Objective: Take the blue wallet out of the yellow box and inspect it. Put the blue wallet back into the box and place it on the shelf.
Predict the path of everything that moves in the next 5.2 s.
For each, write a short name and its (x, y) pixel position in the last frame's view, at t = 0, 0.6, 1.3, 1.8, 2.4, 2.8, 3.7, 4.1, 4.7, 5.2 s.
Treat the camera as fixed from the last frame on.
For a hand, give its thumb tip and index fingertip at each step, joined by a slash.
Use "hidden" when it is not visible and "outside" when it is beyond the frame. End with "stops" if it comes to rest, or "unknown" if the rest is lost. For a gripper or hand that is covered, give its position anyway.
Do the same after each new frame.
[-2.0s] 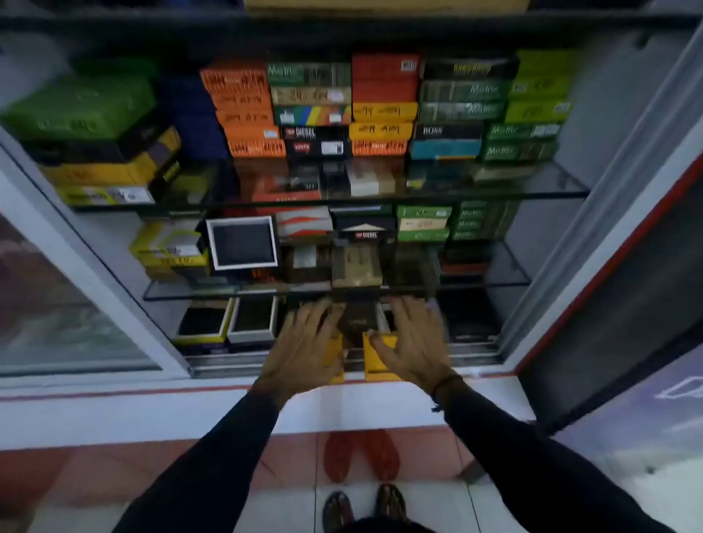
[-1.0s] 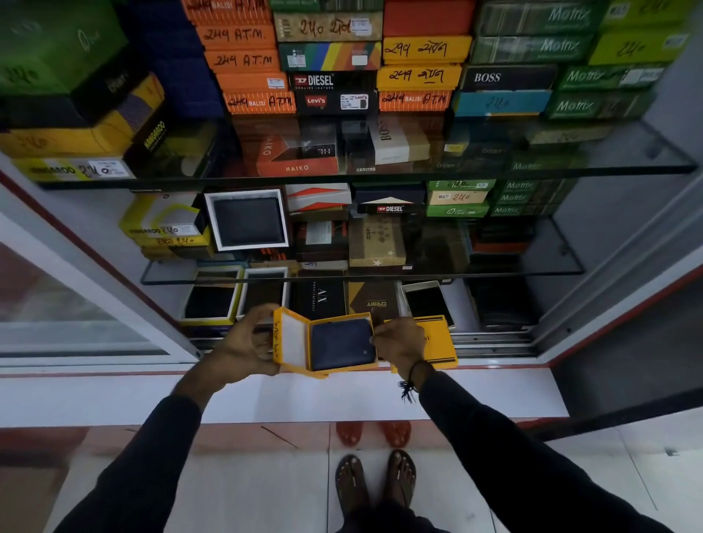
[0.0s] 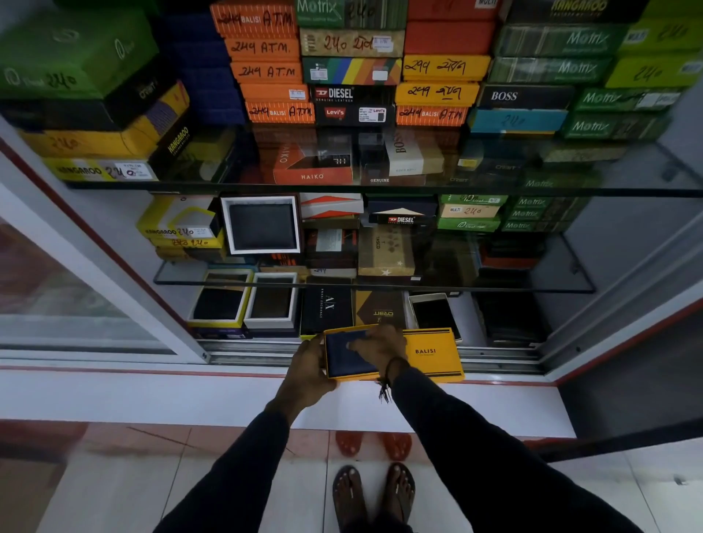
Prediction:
blue zip wallet: (349, 353) (354, 344) (377, 333) (364, 327) (367, 326) (356, 341) (355, 333) (368, 349) (353, 355) (352, 353)
yellow wallet box: (350, 355) (361, 364) (363, 364) (363, 364) (363, 364) (363, 364) (363, 364) (363, 364) (354, 356) (353, 355)
left hand: (342, 390)/(335, 344) (345, 385)/(331, 333) (354, 343)/(353, 338) (361, 359)/(348, 334) (345, 353)/(339, 324) (333, 366)/(339, 345) (342, 359)/(337, 332) (339, 360)/(346, 337) (334, 349)/(329, 357) (332, 354)/(335, 362)
right hand: (344, 345)/(365, 340) (363, 325)/(374, 319) (386, 328)/(373, 322) (371, 347)/(371, 342) (420, 327)/(417, 321) (409, 334)/(400, 328) (391, 348)/(392, 331) (395, 364)/(391, 351) (366, 347)/(379, 336) (362, 363)/(373, 337)

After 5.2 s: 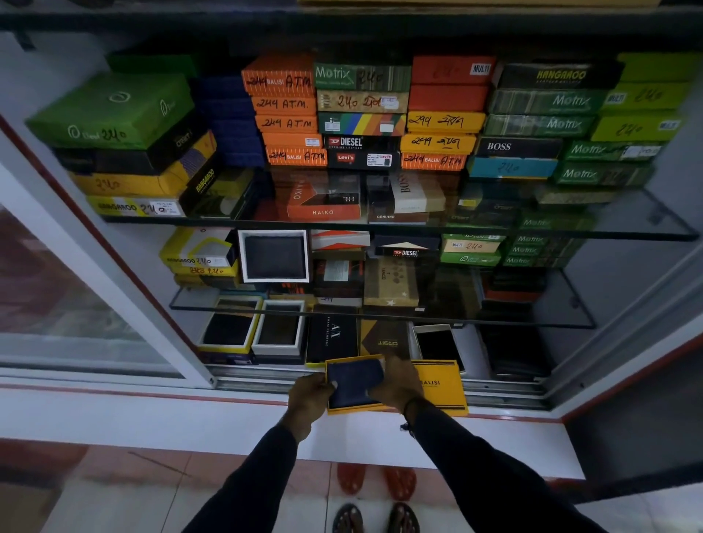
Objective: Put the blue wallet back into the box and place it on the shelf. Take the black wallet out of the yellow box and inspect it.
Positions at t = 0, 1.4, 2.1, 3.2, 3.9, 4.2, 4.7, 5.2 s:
blue zip wallet: (356, 382) (377, 254) stops
yellow wallet box: (357, 385) (377, 254) stops
black zip wallet: hidden hidden (426, 389) (386, 385) (396, 362) (379, 358) (373, 367) (402, 383)
yellow wallet box: (436, 388) (436, 388) (433, 387) (392, 383) (398, 401) stops
left hand: (336, 383)/(340, 391) (419, 374)/(418, 356) (402, 400)/(407, 328) (378, 418)/(371, 377) (371, 374)/(385, 359) (351, 365)/(360, 365) (368, 393)/(363, 380) (377, 394)/(386, 374)
right hand: (366, 392)/(377, 367) (467, 345)/(465, 349) (450, 398)/(456, 396) (393, 379)/(410, 370) (415, 355)/(396, 353) (407, 361)/(406, 349) (367, 391)/(378, 391) (430, 369)/(439, 366)

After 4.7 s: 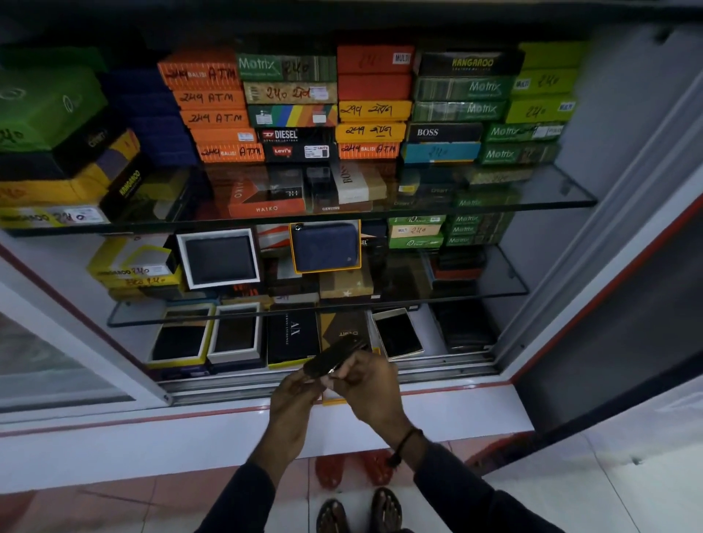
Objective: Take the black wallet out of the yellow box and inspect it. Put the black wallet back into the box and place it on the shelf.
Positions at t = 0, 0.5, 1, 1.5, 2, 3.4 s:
black zip wallet: (333, 357) (361, 368) (353, 364) (356, 365) (354, 375) (421, 244)
yellow wallet box: (341, 393) (341, 393) (341, 393) (341, 393) (356, 375) (449, 245)
left hand: (330, 384)/(325, 372) (336, 382)/(346, 362) (337, 391)/(330, 333) (336, 371)/(333, 355) (343, 382)/(322, 380) (382, 264)/(376, 244)
right hand: (328, 381)/(339, 379) (387, 350)/(395, 347) (372, 367)/(370, 354) (373, 366)/(376, 356) (368, 372)/(381, 369) (431, 236)/(436, 249)

